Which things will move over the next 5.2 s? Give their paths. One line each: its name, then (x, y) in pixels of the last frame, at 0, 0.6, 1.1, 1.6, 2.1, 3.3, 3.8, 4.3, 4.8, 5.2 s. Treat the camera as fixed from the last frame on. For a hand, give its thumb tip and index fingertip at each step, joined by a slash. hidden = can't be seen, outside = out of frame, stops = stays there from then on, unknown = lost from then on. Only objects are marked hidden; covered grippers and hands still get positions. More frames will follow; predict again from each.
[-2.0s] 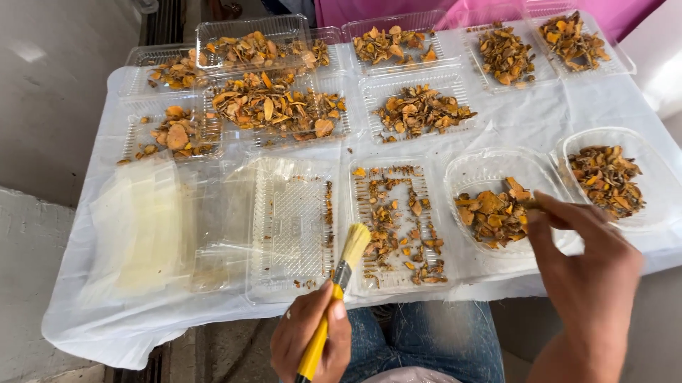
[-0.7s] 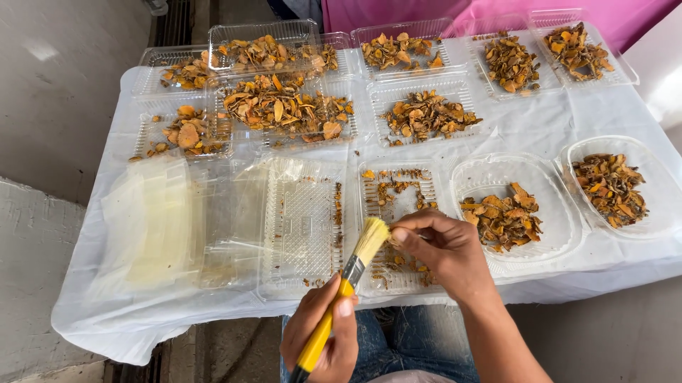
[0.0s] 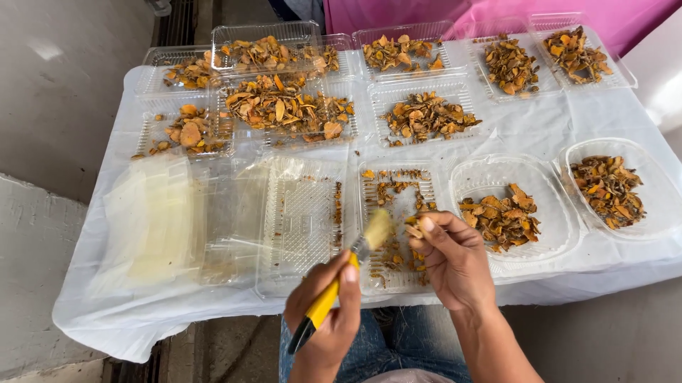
yellow-handled paintbrush: (341, 279) (332, 283) (339, 280) (345, 277) (348, 269) (348, 271) (339, 290) (348, 279) (354, 280) (367, 268)
pinch of dried orange slices: hidden hidden hidden hidden hidden (380, 233) (404, 216) (408, 216) (407, 215) (412, 210)
left hand: (350, 276)/(349, 257) (344, 277)/(331, 259) (351, 272)/(338, 256) (358, 272)/(342, 256) (365, 264)/(344, 247) (361, 266)/(345, 249) (342, 303)/(335, 272) (361, 275)/(350, 250) (368, 271)/(360, 249) (374, 268)/(367, 249)
right hand: (426, 226)/(423, 218) (454, 224)/(443, 215) (383, 204)/(361, 179) (383, 219)/(365, 187) (429, 272)/(423, 255) (383, 245)/(386, 245) (408, 226)/(402, 211) (419, 220)/(414, 206) (413, 224)/(406, 205) (419, 218)/(410, 201)

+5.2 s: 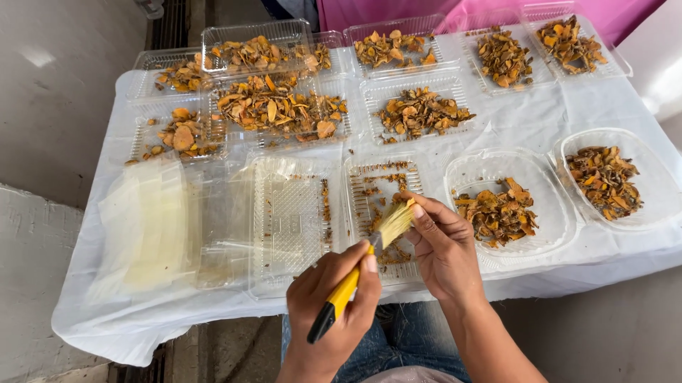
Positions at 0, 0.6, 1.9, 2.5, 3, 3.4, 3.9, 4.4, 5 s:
yellow-handled paintbrush: (360, 266) (321, 263) (332, 265) (334, 266) (329, 280) (348, 278) (354, 274) (348, 279) (337, 274)
pinch of dried orange slices: (407, 206) (464, 199) hidden hidden hidden hidden hidden hidden hidden
pinch of dried orange slices: hidden hidden hidden hidden (391, 216) (405, 210) (414, 211) (421, 218) (521, 203)
left hand: (367, 266)/(360, 247) (332, 261)/(322, 237) (345, 257)/(331, 241) (346, 256)/(333, 239) (337, 279)/(327, 255) (357, 276)/(351, 255) (362, 274)/(357, 252) (359, 276)/(354, 257) (345, 269)/(336, 250)
right hand: (414, 214)/(405, 197) (474, 207)/(471, 188) (394, 225)/(365, 199) (384, 238)/(384, 235) (396, 222)/(393, 206) (414, 221)/(408, 204) (423, 221)/(421, 203) (433, 225)/(433, 208) (512, 204)/(509, 171)

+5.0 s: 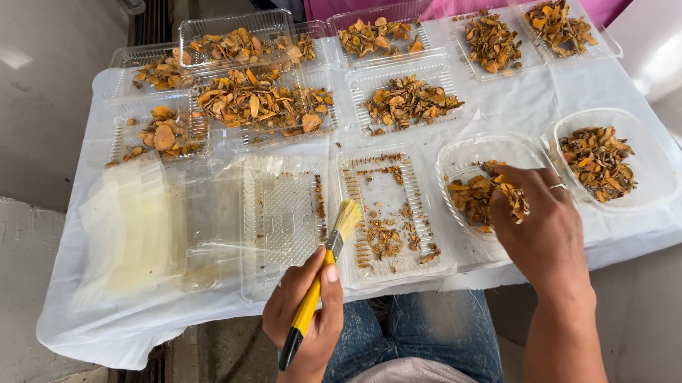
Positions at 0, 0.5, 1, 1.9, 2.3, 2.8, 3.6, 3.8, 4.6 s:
yellow-handled paintbrush: (322, 277) (321, 273) (327, 270) (329, 280) (311, 282) (302, 288) (258, 327) (200, 372) (232, 316)
clear ribbed clamshell container with crumbs: (336, 221) (336, 221) (336, 221) (336, 221) (336, 221) (336, 221) (336, 221) (336, 221) (268, 214)
left hand: (331, 271)/(321, 252) (330, 266)/(321, 247) (339, 265)/(330, 247) (340, 275)/(334, 257) (320, 277)/(310, 256) (310, 284)/(302, 262) (246, 344)/(250, 318) outside/(175, 377) (262, 288)/(250, 284)
right hand: (500, 196)/(496, 163) (453, 255)/(413, 241) (427, 246)/(414, 251) (414, 222)/(407, 211) (472, 211)/(473, 193) (387, 234)/(378, 228) (486, 214)/(489, 213) (427, 282)/(433, 253) (320, 299)/(291, 298)

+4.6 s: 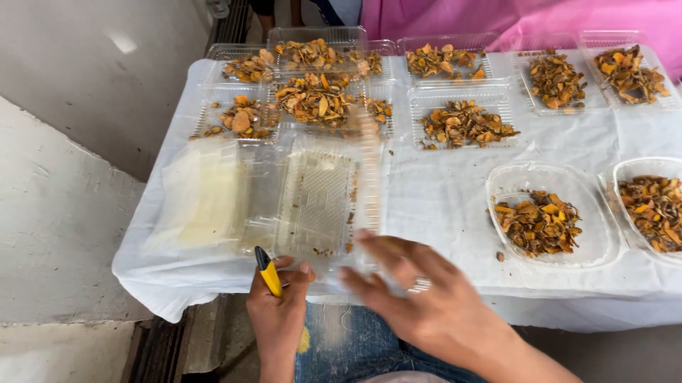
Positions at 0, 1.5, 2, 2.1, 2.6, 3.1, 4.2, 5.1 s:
yellow-handled paintbrush: (275, 287) (7, 375) (94, 309) (118, 297) (121, 309) (214, 286) (271, 200) (271, 200)
clear ribbed clamshell container with crumbs: (332, 197) (46, 264) (129, 223) (155, 215) (174, 205) stops
stack of yellowish plastic bags: (202, 195) (187, 202) (241, 195) (253, 193) (269, 196) stops
small clear plastic bag: hidden hidden hidden hidden hidden (396, 206) (403, 235) (515, 338)
left hand: (306, 268)/(294, 263) outside/(11, 335) (97, 270)/(99, 292) (124, 259)/(122, 281) (104, 271)/(142, 274) (236, 278)/(235, 248) (308, 263)/(276, 189) (456, 375)/outside
right hand: (367, 279)/(344, 270) (188, 248)/(173, 222) (221, 249)/(218, 228) (233, 244)/(230, 223) (249, 259)/(241, 213) (376, 283)/(378, 229) (425, 284)/(414, 261) outside/(481, 370)

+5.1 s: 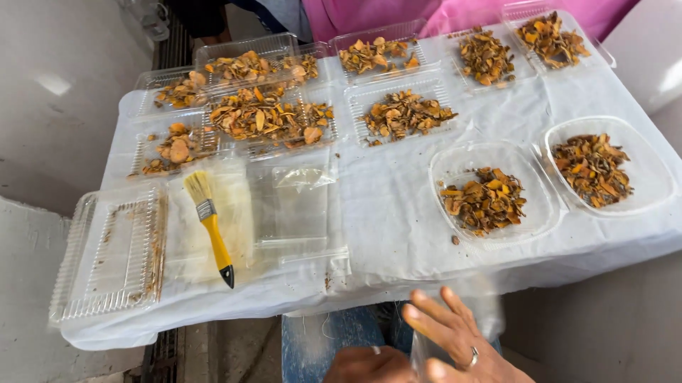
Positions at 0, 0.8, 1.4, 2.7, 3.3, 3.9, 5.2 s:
rounded clear plastic tub of dried slices: (494, 194) (402, 220) (363, 207) stops
small clear plastic bag: (458, 324) (581, 321) (483, 212) (448, 217) (443, 211) (441, 189) (415, 193)
handful of dried orange slices: hidden hidden hidden hidden hidden (379, 203) (386, 186)
left hand: (409, 373)/outside (372, 278)/(379, 253) (437, 256)/(433, 221) (449, 223)/(412, 202) (421, 199)/(416, 206) (353, 228)/(381, 217) (401, 215)/(377, 192)
right hand: outside/(425, 365) (503, 336)/(604, 261) (421, 258)/(449, 166) (411, 265)/(427, 189) (418, 245)/(432, 170) (432, 230)/(425, 154) (404, 241)/(393, 155)

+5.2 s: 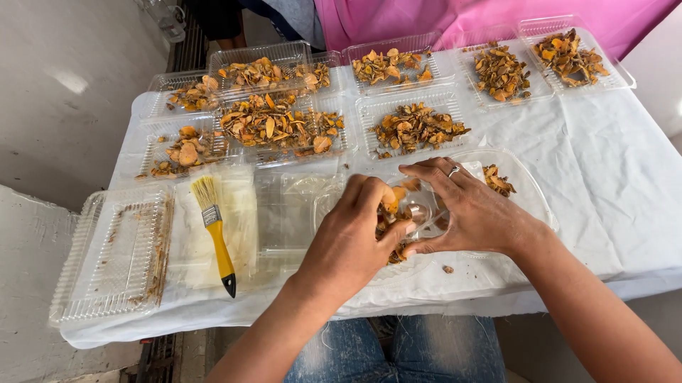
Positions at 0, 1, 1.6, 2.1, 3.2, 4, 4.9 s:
small clear plastic bag: (424, 209) (485, 194) (456, 199) (437, 210) (491, 195) (462, 203) (428, 216)
handful of dried orange slices: (395, 200) (485, 195) (452, 197) hidden hidden hidden hidden
handful of dried orange slices: hidden hidden (392, 216) (375, 234) (493, 193) (455, 198) (424, 210)
handful of dried orange slices: hidden hidden hidden hidden hidden (395, 250) (368, 206)
left hand: (410, 231)/(386, 206) (391, 213)/(387, 196) (369, 252)/(403, 234) (370, 244)/(380, 232) (375, 211)/(378, 201) (378, 266)/(396, 239) (376, 218)/(379, 205)
right hand: (411, 256)/(404, 168) (456, 241)/(494, 146) (436, 250)/(440, 147) (418, 260)/(413, 163) (470, 251)/(500, 141) (444, 251)/(453, 151) (410, 259)/(409, 169)

